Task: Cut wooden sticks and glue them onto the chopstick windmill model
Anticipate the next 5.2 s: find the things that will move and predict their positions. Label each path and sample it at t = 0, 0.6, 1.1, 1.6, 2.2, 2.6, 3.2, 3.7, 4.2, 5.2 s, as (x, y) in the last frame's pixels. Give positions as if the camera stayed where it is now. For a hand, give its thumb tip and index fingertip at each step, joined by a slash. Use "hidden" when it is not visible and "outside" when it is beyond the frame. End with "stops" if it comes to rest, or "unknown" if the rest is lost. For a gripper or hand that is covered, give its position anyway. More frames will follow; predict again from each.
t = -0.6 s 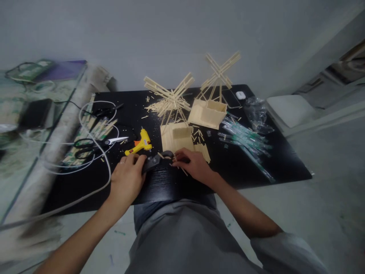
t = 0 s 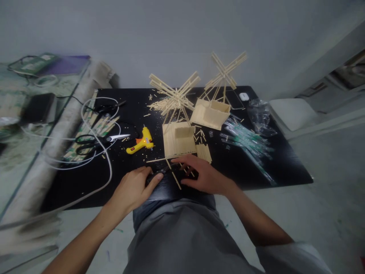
black cutting shears: (158, 174) (162, 176) (164, 170) (167, 168) (166, 167) (166, 168) (157, 163) (158, 163) (159, 164) (161, 167)
short wooden stick: (189, 170) (189, 170) (189, 170) (189, 170) (189, 170) (189, 170) (186, 162) hidden hidden hidden
short wooden stick: (175, 177) (180, 187) (189, 175) (183, 167) stops
left hand: (161, 173)/(152, 182) (166, 178)/(155, 186) (163, 172)/(155, 190) (161, 174)/(158, 189) (161, 172)/(159, 188) (161, 172)/(159, 189) (152, 165)/(155, 185) (153, 165)/(156, 185) (153, 166)/(155, 185) (156, 171)/(157, 188)
right hand: (182, 181)/(172, 163) (176, 190)/(167, 172) (186, 176)/(180, 156) (200, 145)/(198, 130) (198, 150)/(198, 144) (197, 152)/(197, 145) (189, 169)/(183, 167) (203, 155)/(199, 149) (189, 156)/(187, 156) (189, 155)/(186, 159)

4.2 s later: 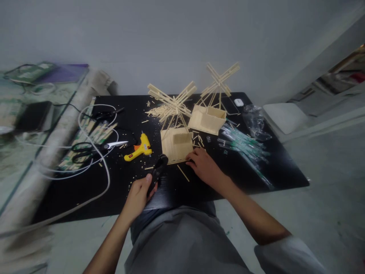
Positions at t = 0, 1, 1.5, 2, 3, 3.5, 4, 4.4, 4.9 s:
black cutting shears: (157, 170) (160, 174) (152, 184) (153, 169) (168, 173) (167, 174) (165, 174) (161, 172) (166, 175)
long wooden stick: (159, 166) (161, 164) (169, 140) (191, 174) hidden hidden hidden (188, 182) (192, 190)
left hand: (151, 173)/(154, 193) (155, 179)/(156, 196) (143, 189)/(150, 207) (147, 178)/(150, 184) (165, 179)/(159, 186) (164, 179)/(156, 189) (163, 179)/(154, 190) (159, 175)/(153, 195) (162, 181)/(153, 184)
right hand: (188, 162)/(186, 162) (188, 160)/(185, 165) (200, 150)/(202, 148) (184, 164)/(180, 172) (177, 170)/(179, 182) (175, 171)/(178, 179) (172, 172)/(176, 180) (173, 170)/(173, 177) (176, 169)/(176, 181)

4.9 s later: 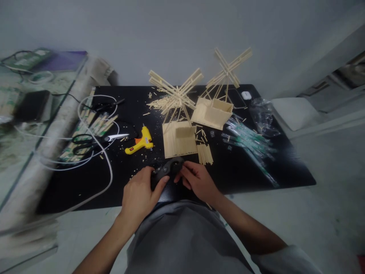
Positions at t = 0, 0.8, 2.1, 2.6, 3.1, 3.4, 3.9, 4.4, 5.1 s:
black cutting shears: (168, 169) (170, 170) (169, 170) (160, 171) (117, 163) (111, 161) (149, 144) (171, 146) (164, 147)
long wooden stick: (194, 186) (196, 188) (197, 188) (192, 188) (163, 171) (154, 173) (163, 158) (173, 157) (171, 158)
short wooden stick: (184, 169) (184, 169) (184, 169) (184, 169) (184, 169) (184, 166) (175, 165) (174, 161) (172, 162)
left hand: (163, 175)/(154, 178) (165, 176)/(154, 179) (165, 176)/(155, 182) (169, 179)/(167, 190) (143, 171)/(141, 171) (140, 163)/(134, 167) (158, 150)/(153, 152) (170, 151)/(170, 151) (169, 153)/(168, 153)
right hand: (178, 164)/(178, 176) (179, 165)/(178, 176) (178, 166)/(178, 178) (185, 162)/(183, 162) (190, 166)/(195, 173) (185, 169)/(183, 168) (175, 164)/(171, 167) (171, 166)/(169, 167) (171, 167)/(167, 157)

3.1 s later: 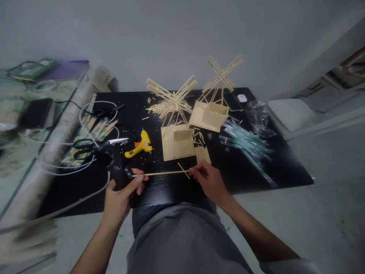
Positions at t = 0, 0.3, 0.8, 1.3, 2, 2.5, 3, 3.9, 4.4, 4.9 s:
black cutting shears: (117, 167) (111, 165) (147, 148) (168, 149) (162, 150) (148, 166) (161, 168) (161, 170) (159, 172) (159, 177)
long wooden stick: (161, 174) (153, 176) (161, 160) (171, 159) (169, 160) (168, 156) (167, 156) (165, 160) (165, 165) (172, 174)
short wooden stick: (184, 170) (181, 168) (173, 167) (172, 163) (170, 164) (170, 163) hidden hidden hidden hidden
left hand: (142, 174)/(140, 174) (138, 166)/(134, 170) (156, 153)/(151, 155) (168, 154)/(168, 154) (167, 156)/(166, 156) (146, 172)/(141, 165) (153, 174)/(152, 162) (143, 175)/(149, 166) (157, 177)/(149, 186) (164, 180)/(155, 191)
right hand: (188, 169)/(193, 175) (184, 171)/(182, 171) (173, 167)/(169, 169) (170, 168)/(168, 170) (170, 170)/(166, 160) (170, 170)/(167, 154) (178, 170)/(168, 155) (175, 172)/(169, 162) (179, 181)/(174, 166) (173, 192)/(166, 174)

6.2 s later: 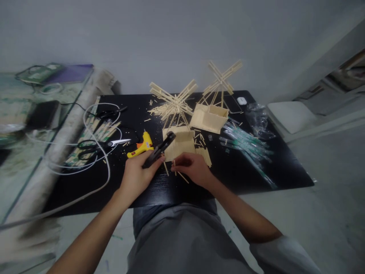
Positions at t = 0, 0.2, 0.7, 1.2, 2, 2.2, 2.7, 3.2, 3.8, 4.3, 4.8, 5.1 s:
black cutting shears: (159, 150) (166, 150) (167, 155) (161, 158) (161, 166) (161, 166) (161, 166) (161, 165) (153, 167) (162, 175) (163, 176) (164, 169)
long wooden stick: (165, 166) (170, 163) hidden hidden hidden hidden hidden hidden (165, 164) (180, 183) (182, 185) (200, 159)
short wooden stick: (175, 167) (171, 163) hidden hidden hidden hidden hidden hidden (185, 166) (185, 168) (184, 171) (183, 172)
left hand: (163, 158)/(161, 157) (167, 157)/(166, 156) (167, 160)/(167, 160) (163, 162)/(162, 160) (150, 173)/(150, 165) (151, 172)/(150, 165) (152, 171)/(149, 166) (142, 171)/(146, 169) (154, 170)/(145, 171) (166, 176)/(156, 186) (169, 178)/(155, 188) (159, 173)/(154, 188)
right hand: (169, 169)/(174, 165) (167, 165)/(168, 162) (167, 165)/(168, 166) (168, 167)/(170, 168) (172, 165)/(167, 156) (172, 164)/(167, 157) (173, 165)/(167, 157) (171, 166)/(167, 157) (185, 172)/(183, 167) (184, 188)/(169, 168) (178, 192)/(170, 171) (196, 161)/(192, 147)

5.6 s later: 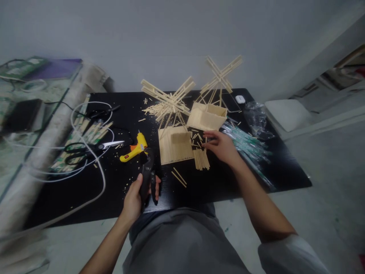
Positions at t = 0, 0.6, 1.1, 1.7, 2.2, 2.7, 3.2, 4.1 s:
black cutting shears: (149, 172) (144, 170) (144, 168) (144, 168) (145, 168) (155, 170) (166, 173) (166, 174)
long wooden stick: (206, 145) (202, 142) (202, 141) (202, 142) (205, 145) (185, 176) (182, 182) (184, 184)
left hand: (143, 172)/(159, 181) (139, 172)/(156, 178) (139, 171)/(157, 177) (140, 171)/(157, 177) (140, 175)/(157, 174) (156, 181)/(154, 170) (162, 183)/(156, 167) (160, 184)/(155, 170)
right hand: (203, 145)/(203, 134) (202, 139)/(204, 137) (202, 140)/(204, 137) (201, 141)/(203, 138) (204, 138)/(207, 137) (179, 174)/(180, 169) (176, 178)/(178, 179) (175, 179)/(177, 181)

